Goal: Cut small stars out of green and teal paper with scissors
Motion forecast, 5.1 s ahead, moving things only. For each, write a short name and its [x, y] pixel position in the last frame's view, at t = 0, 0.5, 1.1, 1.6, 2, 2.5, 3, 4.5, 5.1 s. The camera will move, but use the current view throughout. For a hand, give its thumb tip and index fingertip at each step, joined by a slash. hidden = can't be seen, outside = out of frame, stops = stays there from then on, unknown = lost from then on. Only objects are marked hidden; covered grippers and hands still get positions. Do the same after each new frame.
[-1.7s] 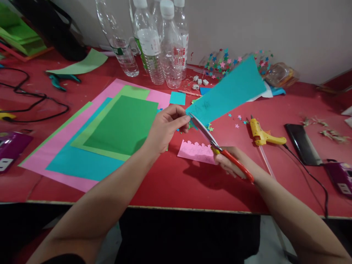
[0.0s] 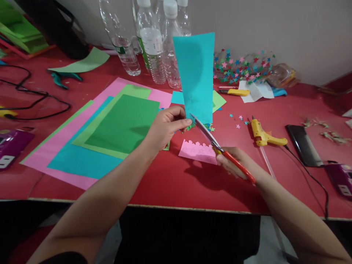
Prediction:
red and yellow handled scissors: [218, 147] [218, 145] [216, 146] [216, 147] [234, 139] [235, 132] [211, 147] [232, 136] [225, 141]
long teal paper strip: [196, 77] [203, 78] [203, 85] [209, 88] [203, 99] [212, 147] [207, 160] [213, 154] [213, 154]
small teal paper star piece: hidden hidden hidden hidden hidden hidden hidden [212, 147] [195, 114]
left hand: [192, 122]/[187, 124] [192, 118]/[187, 119] [195, 122]/[188, 124] [197, 123]/[189, 125] [189, 120]/[183, 121] [192, 150]/[192, 151] [198, 159]/[199, 161] [213, 147]/[207, 149] [192, 117]/[189, 119]
right hand: [212, 159]/[223, 165] [211, 158]/[221, 164] [211, 159]/[220, 165] [209, 158]/[219, 165] [232, 148]/[228, 160] [223, 139]/[229, 152] [208, 159]/[215, 160] [218, 147]/[220, 151] [217, 155]/[221, 155]

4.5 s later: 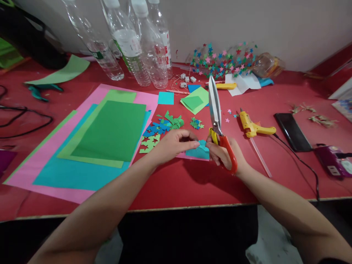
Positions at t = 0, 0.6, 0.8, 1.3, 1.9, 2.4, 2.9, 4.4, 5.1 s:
red and yellow handled scissors: [218, 131] [212, 136] [209, 140] [209, 143] stops
small teal paper star piece: [200, 144] [178, 112] [172, 108] [171, 107] [181, 116] stops
left hand: [200, 144]/[196, 147] [175, 116]/[172, 118] [168, 112]/[167, 115] [167, 112]/[166, 116] [178, 118]/[176, 121] stops
right hand: [205, 143]/[209, 147] [205, 151]/[210, 151] [202, 155]/[211, 156] [201, 156]/[214, 157] [201, 157]/[215, 159] [201, 155]/[216, 159] [201, 155]/[216, 159] [200, 155]/[214, 158] [200, 155]/[211, 161]

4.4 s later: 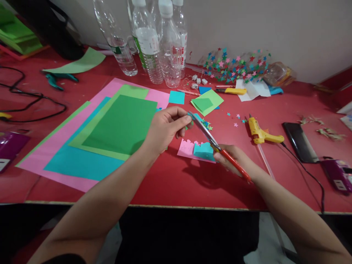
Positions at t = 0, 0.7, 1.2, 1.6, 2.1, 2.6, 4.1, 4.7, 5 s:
red and yellow handled scissors: [217, 147] [217, 146] [214, 146] [214, 146] [224, 136] [231, 132] [223, 130] [223, 131] [244, 126]
long teal paper strip: [211, 153] [211, 153] [211, 153] [211, 153] [211, 153] [211, 153] [215, 152] [217, 155] [208, 133]
small teal paper star piece: [195, 117] [195, 116] [194, 114] [194, 114] [195, 122] [205, 124] hidden hidden hidden
left hand: [192, 118]/[189, 121] [191, 118]/[189, 121] [192, 119]/[189, 121] [192, 119]/[189, 121] [194, 123]/[192, 126] [202, 127]/[201, 131] [204, 153]/[210, 144] [208, 147]/[210, 138] [198, 130]/[195, 127]
right hand: [210, 157]/[223, 161] [211, 157]/[220, 164] [209, 154]/[216, 165] [209, 154]/[218, 163] [217, 139]/[219, 152] [220, 133]/[226, 145] [217, 137]/[224, 141] [221, 145]/[221, 138] [230, 132]/[233, 129]

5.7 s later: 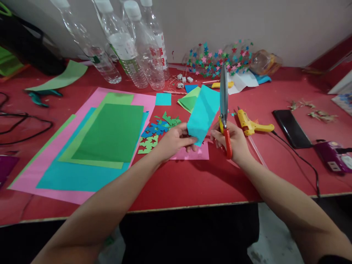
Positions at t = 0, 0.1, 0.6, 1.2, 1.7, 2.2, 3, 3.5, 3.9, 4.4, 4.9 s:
red and yellow handled scissors: [224, 123] [224, 126] [207, 139] [206, 139] [206, 139] [206, 139] [206, 138] [204, 141] [204, 141] [205, 141] [205, 138]
long teal paper strip: [203, 114] [190, 99] [137, 68] [147, 67] [149, 69] [151, 69] [146, 72] [131, 92] [132, 95] [133, 93] [166, 61]
left hand: [200, 138]/[195, 133] [193, 128]/[187, 125] [175, 110]/[167, 107] [179, 115]/[172, 110] [179, 115]/[172, 109] [179, 116]/[171, 108] [173, 113]/[172, 117] [177, 115]/[179, 121] [177, 115]/[180, 123] [178, 116]/[180, 123] [169, 110]/[168, 115]
right hand: [210, 131]/[215, 134] [209, 132]/[215, 136] [199, 152]/[210, 152] [198, 152]/[214, 154] [199, 152]/[216, 153] [199, 151]/[216, 153] [199, 151]/[215, 155] [198, 151]/[207, 161] [196, 150]/[208, 159] [197, 150]/[210, 158] [198, 150]/[213, 156]

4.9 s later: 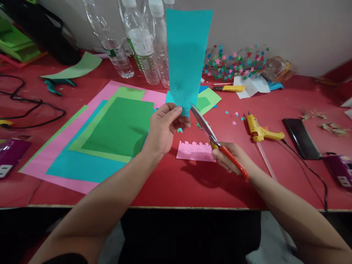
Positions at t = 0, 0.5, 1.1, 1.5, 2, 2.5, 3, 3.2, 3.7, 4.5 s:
long teal paper strip: [187, 60] [213, 51] [227, 72] [227, 76] [227, 83] [226, 81] [229, 92] [208, 61] [189, 62] [186, 65]
left hand: [184, 109]/[182, 114] [188, 110]/[183, 110] [185, 110]/[183, 116] [186, 111]/[184, 116] [187, 114]/[186, 119] [188, 114]/[186, 119] [184, 112]/[180, 116] [186, 114]/[182, 116] [191, 114]/[185, 118] [192, 115]/[188, 118]
right hand: [208, 152]/[222, 159] [206, 152]/[221, 158] [207, 156]/[222, 160] [208, 155]/[223, 160] [208, 154]/[220, 160] [208, 153]/[222, 160] [208, 154]/[222, 159] [208, 154]/[221, 160] [206, 152]/[214, 164] [207, 153]/[218, 161]

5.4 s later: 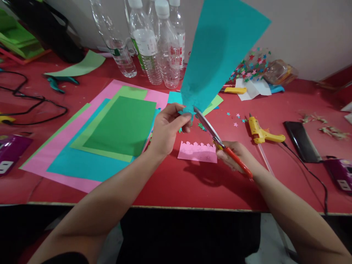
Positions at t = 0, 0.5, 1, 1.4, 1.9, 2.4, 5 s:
long teal paper strip: [219, 50] [241, 72] [234, 90] [232, 101] [234, 101] [217, 124] [221, 125]
left hand: [191, 115]/[186, 114] [190, 111]/[185, 117] [187, 112]/[185, 117] [187, 112]/[184, 117] [190, 110]/[186, 118] [187, 109]/[185, 114] [185, 109]/[182, 112]
right hand: [212, 153]/[226, 158] [208, 155]/[223, 160] [210, 155]/[222, 160] [211, 154]/[225, 160] [209, 154]/[222, 161] [208, 155]/[213, 155] [216, 155]/[219, 158]

